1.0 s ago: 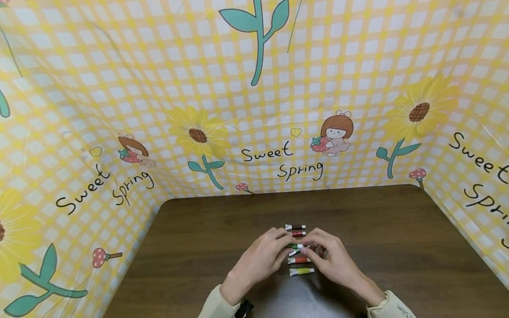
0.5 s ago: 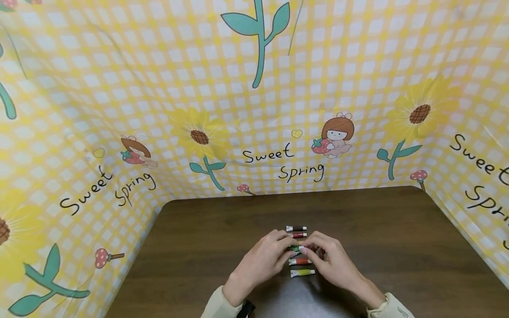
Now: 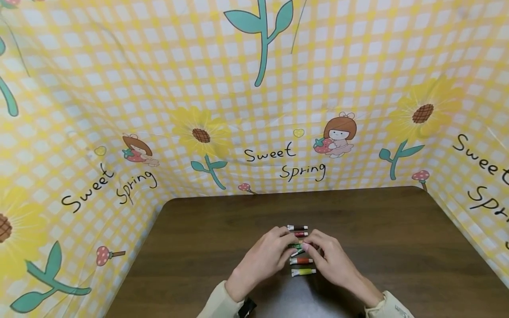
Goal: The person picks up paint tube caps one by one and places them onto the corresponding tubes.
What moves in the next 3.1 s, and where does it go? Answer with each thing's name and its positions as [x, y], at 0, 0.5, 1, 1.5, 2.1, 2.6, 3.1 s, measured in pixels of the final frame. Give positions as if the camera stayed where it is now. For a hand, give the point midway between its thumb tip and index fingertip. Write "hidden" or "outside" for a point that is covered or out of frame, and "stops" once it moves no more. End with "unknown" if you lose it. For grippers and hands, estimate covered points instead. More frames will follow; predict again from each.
green paint tube with white cap: [297, 246] [298, 236] [300, 226] [300, 222] [300, 220] [300, 221] hidden
left hand: [289, 245] [290, 236] [291, 224] [292, 220] stops
right hand: [293, 245] [302, 240] [308, 241] [309, 242] [311, 242] [321, 235] unknown

